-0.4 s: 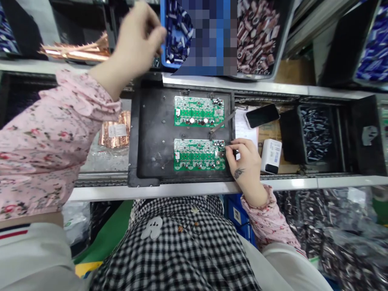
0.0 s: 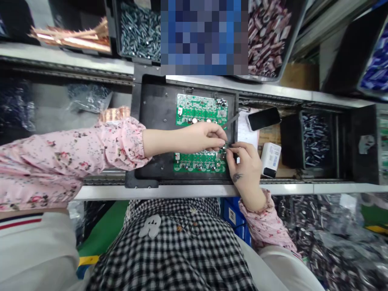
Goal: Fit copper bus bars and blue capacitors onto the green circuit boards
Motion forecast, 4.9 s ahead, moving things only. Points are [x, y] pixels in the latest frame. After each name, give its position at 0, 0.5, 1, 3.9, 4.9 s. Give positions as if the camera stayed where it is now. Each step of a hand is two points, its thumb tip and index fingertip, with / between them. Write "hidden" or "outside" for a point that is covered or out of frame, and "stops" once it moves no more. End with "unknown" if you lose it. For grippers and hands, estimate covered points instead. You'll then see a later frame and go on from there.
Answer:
bunch of copper bus bars: hidden hidden hidden outside [214, 77]
left hand: [222, 143]/[224, 142] [223, 139]/[222, 145] [151, 42]/[151, 32] [122, 27]/[128, 48] [205, 89]/[201, 104]
right hand: [228, 150]/[227, 152] [228, 147]/[229, 136] [231, 104]/[229, 105] [229, 147]/[225, 149] [221, 107]/[211, 104]

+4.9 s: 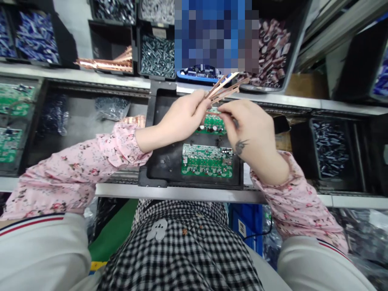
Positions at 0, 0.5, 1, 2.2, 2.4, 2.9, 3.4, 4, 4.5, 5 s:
bunch of copper bus bars: [218, 90] [209, 88] [181, 85] [189, 93] [187, 91] [219, 132] [188, 129] [192, 131] [192, 127] hidden
copper bus bar: [223, 106] [230, 106] [202, 116] [205, 119] [206, 118] stops
copper bus bar: hidden hidden hidden hidden hidden [209, 154] [203, 160] stops
left hand: [210, 100]/[207, 112] [208, 91]/[207, 106] [179, 91]/[180, 97] [184, 101]/[185, 102] [181, 102]/[179, 98] [206, 140]/[205, 136] [179, 131]/[180, 129] [177, 137]/[180, 132] [171, 132]/[177, 126] unknown
right hand: [225, 114]/[216, 112] [225, 105]/[218, 103] [202, 116]/[197, 119] [215, 126]/[206, 128] [215, 124]/[206, 128] [210, 157]/[204, 154] [217, 162]/[209, 160] [217, 162]/[208, 161] [209, 165]/[202, 162] [211, 163]/[205, 159]

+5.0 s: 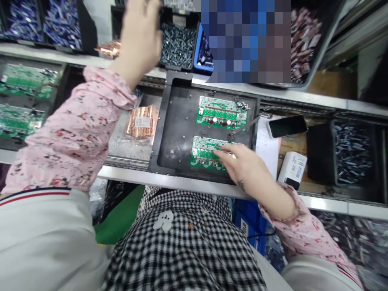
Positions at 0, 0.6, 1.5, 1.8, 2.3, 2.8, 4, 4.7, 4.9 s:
copper bus bar: [211, 150] [223, 153] stops
handful of blue capacitors: hidden [227, 44] [235, 53] [220, 118] [233, 140] [228, 149] [227, 146] [224, 145] [224, 144]
blue capacitor: hidden hidden hidden [244, 107] [286, 110] [251, 117] [249, 121] stops
right hand: [222, 156]/[215, 152] [238, 135]/[233, 136] [270, 122]/[277, 104] [249, 111]/[246, 95] [277, 114]/[274, 108] [251, 117]/[245, 120] [252, 126]/[252, 125] [258, 123]/[254, 121] [256, 121]/[251, 121]

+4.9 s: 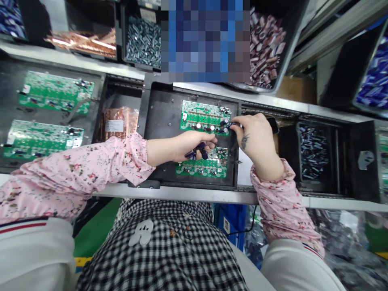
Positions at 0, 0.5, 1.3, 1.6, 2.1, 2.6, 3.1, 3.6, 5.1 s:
handful of blue capacitors: [199, 150] [199, 150] [181, 150] [178, 181] [193, 188] [202, 201] [203, 192] hidden hidden
blue capacitor: hidden hidden [237, 133] [232, 128] stops
blue capacitor: hidden hidden hidden hidden [209, 171] [226, 159] [223, 159] [226, 162] [226, 162]
blue capacitor: hidden hidden hidden hidden hidden hidden [209, 189] [226, 177] [240, 168]
left hand: [213, 137]/[215, 141] [213, 134]/[215, 140] [185, 136]/[188, 137] [194, 166]/[201, 166] [206, 174]/[205, 180] [214, 194]/[220, 196] [208, 179]/[209, 189] [206, 191]/[216, 186] [195, 63]/[188, 56]
right hand: [230, 125]/[227, 125] [229, 125]/[227, 124] [235, 138]/[228, 131] [232, 134]/[231, 129] [220, 158]/[218, 144] [223, 167]/[222, 162] [220, 167]/[221, 162] [221, 181]/[223, 175] [240, 170]/[239, 166]

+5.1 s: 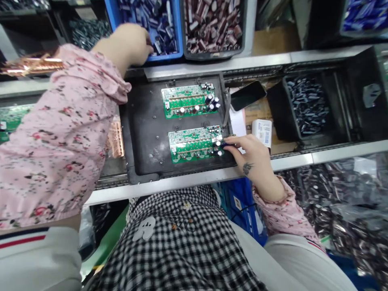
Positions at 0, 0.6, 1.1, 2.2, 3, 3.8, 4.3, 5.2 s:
black tray with two green circuit boards: [176, 127] [176, 127] [176, 127] [180, 125] [295, 110] hidden hidden [365, 86]
black tray with two green circuit boards: [15, 121] [15, 121] [15, 121] [61, 144] [168, 130] [146, 132] stops
blue capacitor: hidden [191, 94] [235, 154] [223, 152] hidden hidden hidden hidden
left hand: [152, 49]/[144, 44] [192, 79]/[199, 86] [154, 172]/[159, 159] [131, 176]/[130, 164] [137, 181]/[142, 172] outside outside [172, 86]/[172, 81]
right hand: [226, 146]/[224, 142] [224, 150]/[220, 141] [236, 157]/[233, 154] [228, 155]/[225, 153] [259, 150]/[256, 139] unknown

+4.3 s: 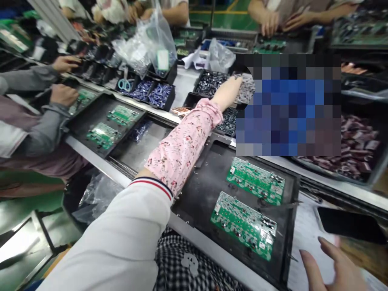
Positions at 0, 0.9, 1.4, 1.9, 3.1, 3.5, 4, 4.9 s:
left hand: [235, 88]/[242, 88] [286, 182]/[282, 173] [241, 99]/[241, 92] unknown
right hand: [301, 252]/[314, 228] [293, 201]/[286, 194] [285, 184]/[284, 186] [286, 183]/[285, 188] [277, 231]/[274, 231] [278, 231]/[275, 232] [277, 232]/[275, 233] [277, 210]/[275, 203]

